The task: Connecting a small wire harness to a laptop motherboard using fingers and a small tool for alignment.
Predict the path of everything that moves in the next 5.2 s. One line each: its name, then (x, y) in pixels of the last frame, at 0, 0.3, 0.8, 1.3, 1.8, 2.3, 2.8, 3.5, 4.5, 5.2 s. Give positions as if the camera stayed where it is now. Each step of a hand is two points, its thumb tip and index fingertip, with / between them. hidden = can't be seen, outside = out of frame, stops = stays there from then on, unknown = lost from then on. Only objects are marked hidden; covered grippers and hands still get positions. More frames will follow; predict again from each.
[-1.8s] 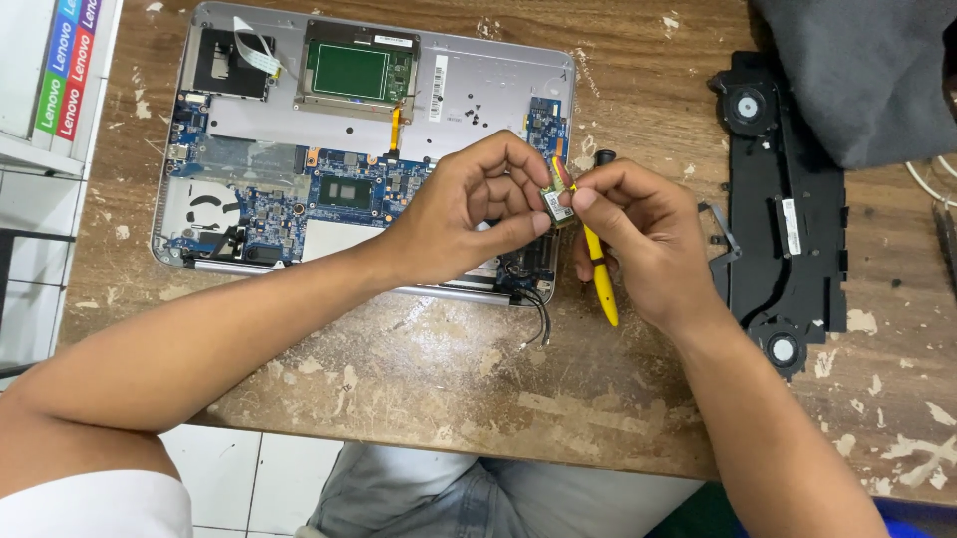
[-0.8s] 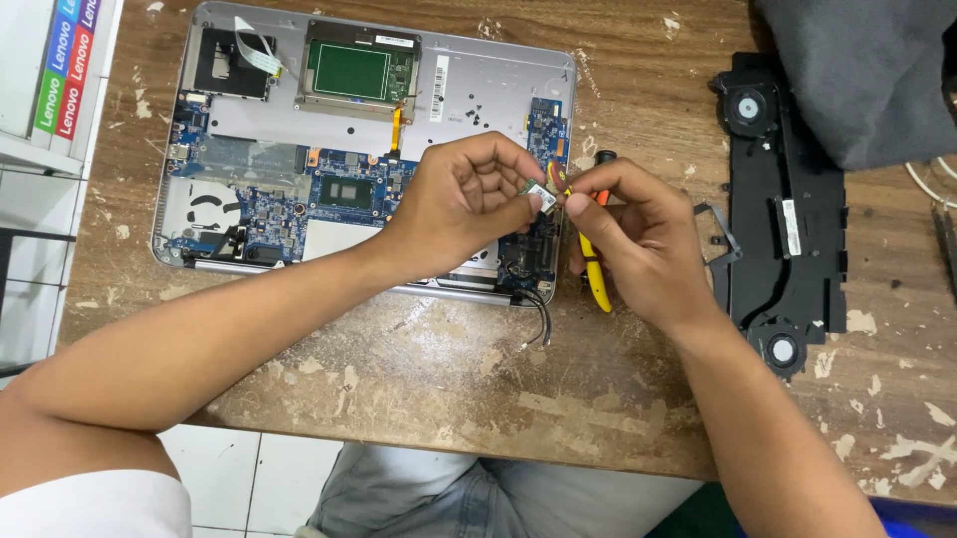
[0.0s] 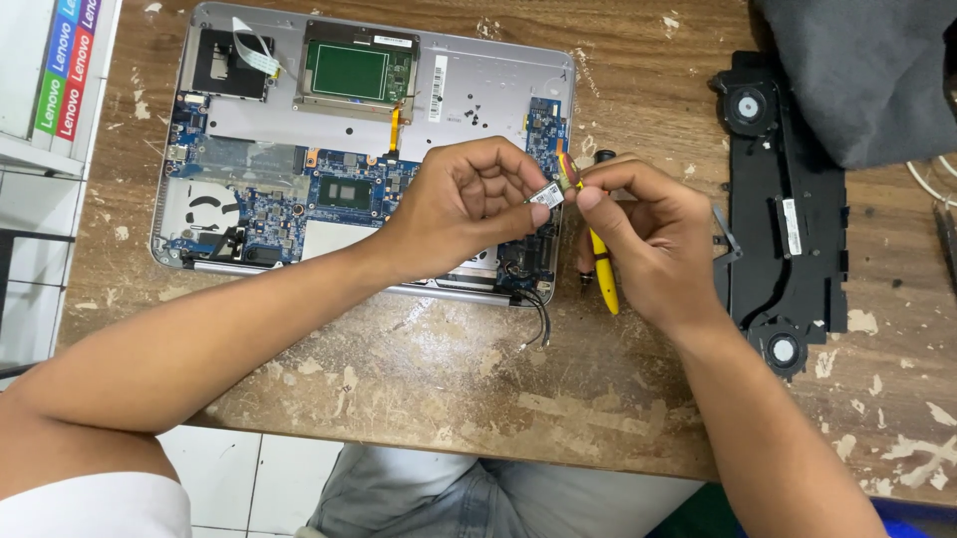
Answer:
yellow toothbrush: (592, 236) (601, 235) (592, 238) (586, 238) (567, 193) (564, 194) (563, 196) (560, 200) (554, 217) (569, 210)
left hand: (541, 210)/(543, 187) (544, 226)/(554, 191) (549, 237)/(553, 193) (549, 237)/(540, 196) (546, 232)/(520, 196) (543, 229)/(518, 196) (544, 228)/(519, 196) (549, 232)/(522, 196) stops
right hand: (585, 193)/(573, 198) (593, 189)/(579, 198) (585, 198)/(572, 206) (573, 199)/(564, 201) (582, 194)/(571, 197) (579, 198)/(568, 201) (578, 198)/(564, 206) (574, 204)/(561, 214) (567, 216)/(555, 229) (579, 209)/(565, 220)

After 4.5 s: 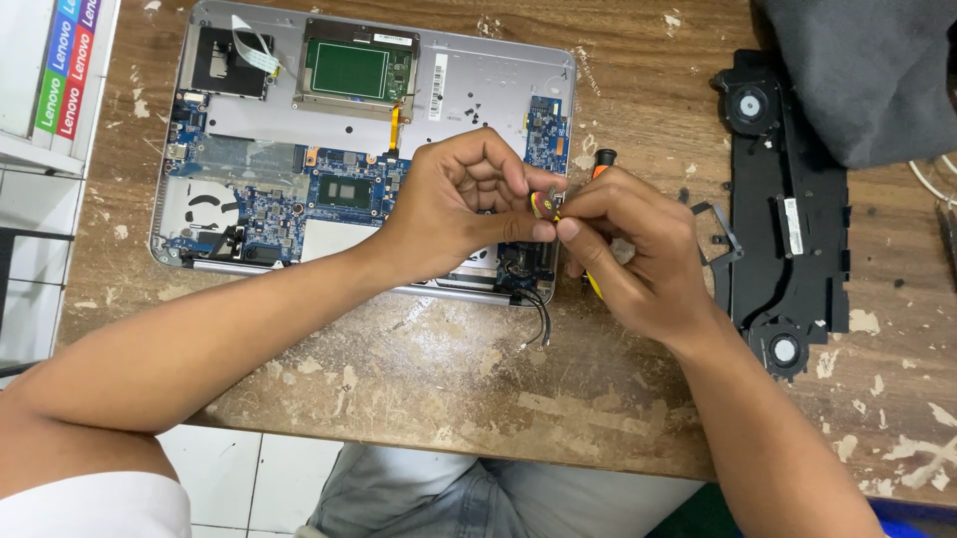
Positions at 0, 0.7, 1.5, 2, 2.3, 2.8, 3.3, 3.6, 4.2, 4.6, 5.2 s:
yellow toothbrush: (555, 217) (569, 209) (569, 193) (563, 196) (561, 199) (554, 213) (557, 217) (573, 191) (565, 195) (560, 198) (555, 212)
right hand: (568, 215)/(555, 228) (580, 208)/(566, 220) (583, 192)/(575, 197) (577, 198)/(567, 207) (575, 202)/(563, 215) (570, 209)/(555, 221) (569, 216)/(553, 231) (586, 197)/(578, 202) (580, 196)/(570, 205) (574, 200)/(565, 212) (570, 207)/(555, 222)

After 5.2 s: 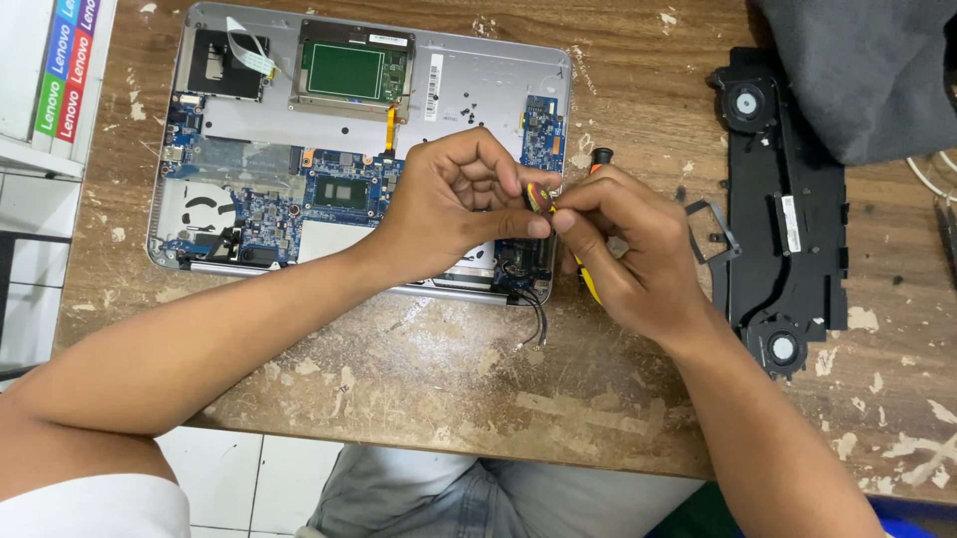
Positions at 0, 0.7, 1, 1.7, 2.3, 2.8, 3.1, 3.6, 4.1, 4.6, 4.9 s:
yellow toothbrush: (550, 211) (569, 196) (565, 190) (558, 193) (548, 211) (547, 212) (555, 200) (557, 195) (548, 210) (556, 198) (560, 191)
right hand: (565, 206)/(551, 221) (584, 201)/(571, 209) (579, 195)/(572, 200) (570, 198)/(563, 205) (557, 211)/(547, 220) (553, 210)/(545, 221) (560, 201)/(556, 206) (566, 196)/(560, 206) (557, 208)/(545, 222) (560, 199)/(559, 206) (565, 194)/(563, 198)

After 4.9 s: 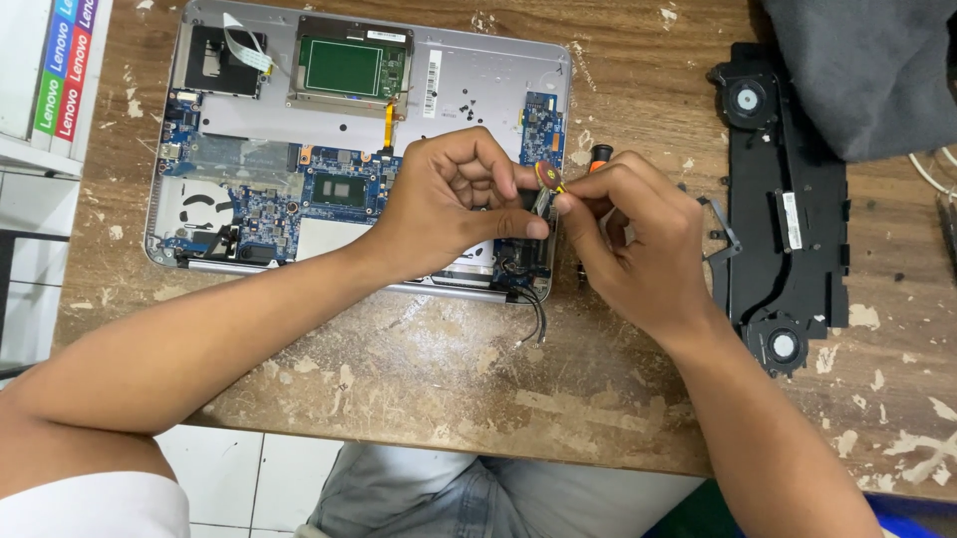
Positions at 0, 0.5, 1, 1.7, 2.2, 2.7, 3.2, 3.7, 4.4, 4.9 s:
yellow toothbrush: (559, 188) (561, 189) (557, 193) (551, 213) (559, 191) (565, 187) (560, 190) (552, 201) (568, 186) (559, 190)
right hand: (563, 191)/(562, 195) (558, 194)/(562, 195) (564, 195)/(557, 206) (557, 210)/(545, 228) (563, 196)/(565, 202) (566, 191)/(570, 195) (563, 194)/(566, 199) (559, 201)/(551, 213) (583, 186)/(573, 199) (572, 192)/(564, 203)

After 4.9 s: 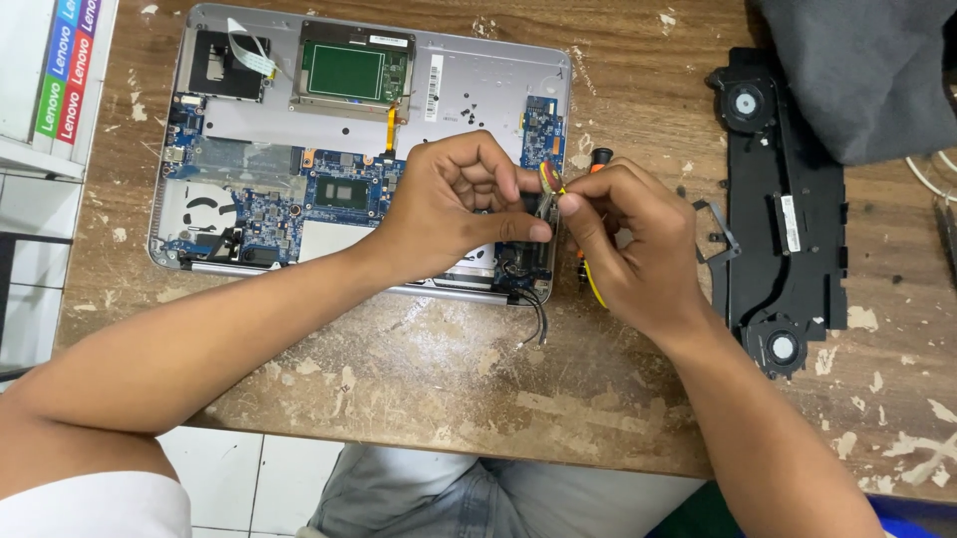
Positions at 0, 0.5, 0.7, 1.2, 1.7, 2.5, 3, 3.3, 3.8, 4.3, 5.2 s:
yellow toothbrush: (561, 193) (555, 199) (555, 200) (550, 208) (561, 192) (557, 198) (552, 203) (550, 208) (548, 214) (562, 194) (555, 196)
right hand: (574, 194)/(565, 206) (565, 202)/(561, 214) (563, 203)/(558, 215) (559, 205)/(551, 219) (572, 193)/(567, 206) (566, 200)/(561, 213) (561, 203)/(556, 220) (560, 205)/(550, 221) (557, 208)/(546, 228) (574, 196)/(565, 208) (568, 198)/(560, 210)

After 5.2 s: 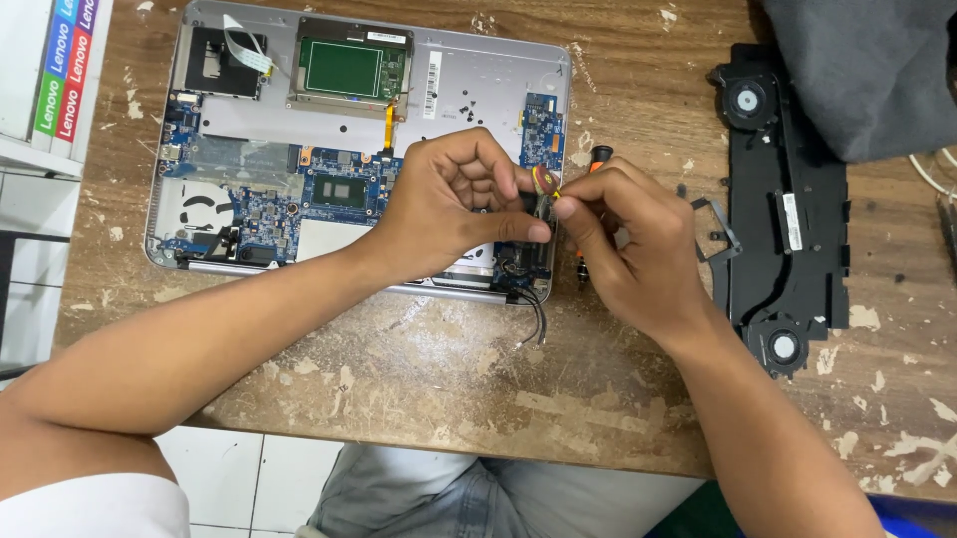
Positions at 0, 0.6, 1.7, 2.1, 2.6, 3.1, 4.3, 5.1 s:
right hand: (568, 196)/(559, 208) (557, 204)/(549, 219) (575, 189)/(570, 202) (564, 195)/(559, 208) (558, 202)/(551, 217) (553, 208)/(545, 230) (558, 198)/(552, 209) (582, 186)/(572, 202)

